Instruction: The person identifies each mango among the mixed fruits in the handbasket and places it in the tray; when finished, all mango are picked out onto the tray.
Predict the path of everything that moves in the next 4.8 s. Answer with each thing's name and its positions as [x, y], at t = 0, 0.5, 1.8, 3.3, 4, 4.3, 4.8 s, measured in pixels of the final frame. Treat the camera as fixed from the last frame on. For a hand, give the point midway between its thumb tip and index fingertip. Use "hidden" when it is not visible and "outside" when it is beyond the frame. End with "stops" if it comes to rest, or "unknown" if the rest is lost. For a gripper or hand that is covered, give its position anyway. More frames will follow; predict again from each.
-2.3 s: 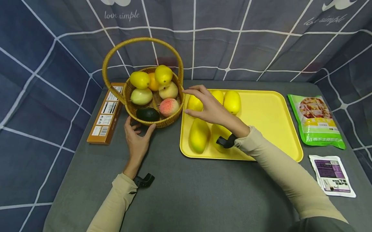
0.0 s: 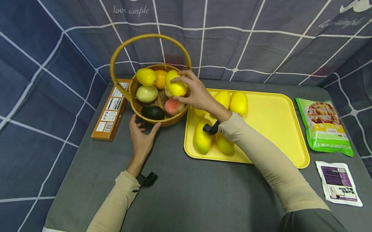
yellow mango: [176, 83] [185, 89] [251, 90] [262, 106] stops
right hand: [170, 89] [181, 96] [248, 95] [260, 108] [238, 100] [216, 101] [186, 102]

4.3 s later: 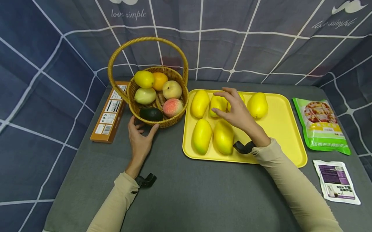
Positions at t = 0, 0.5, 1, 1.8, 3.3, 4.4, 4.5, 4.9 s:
yellow mango: [144, 79] [144, 79] [144, 79] [143, 79] [150, 82] [166, 87] [167, 88] [173, 93]
right hand: [213, 102] [183, 103] [167, 96] [141, 85] [144, 83] [160, 91] [162, 92] [170, 97]

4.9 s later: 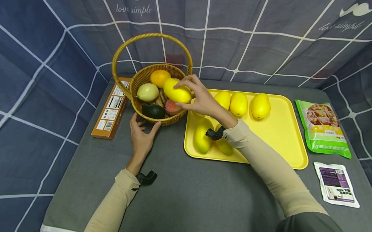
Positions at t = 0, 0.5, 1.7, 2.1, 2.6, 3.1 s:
yellow mango: [177, 91] [192, 95] [242, 115] [248, 123] [249, 133] [246, 132]
right hand: [173, 96] [189, 100] [240, 121] [246, 129] [247, 139] [247, 140]

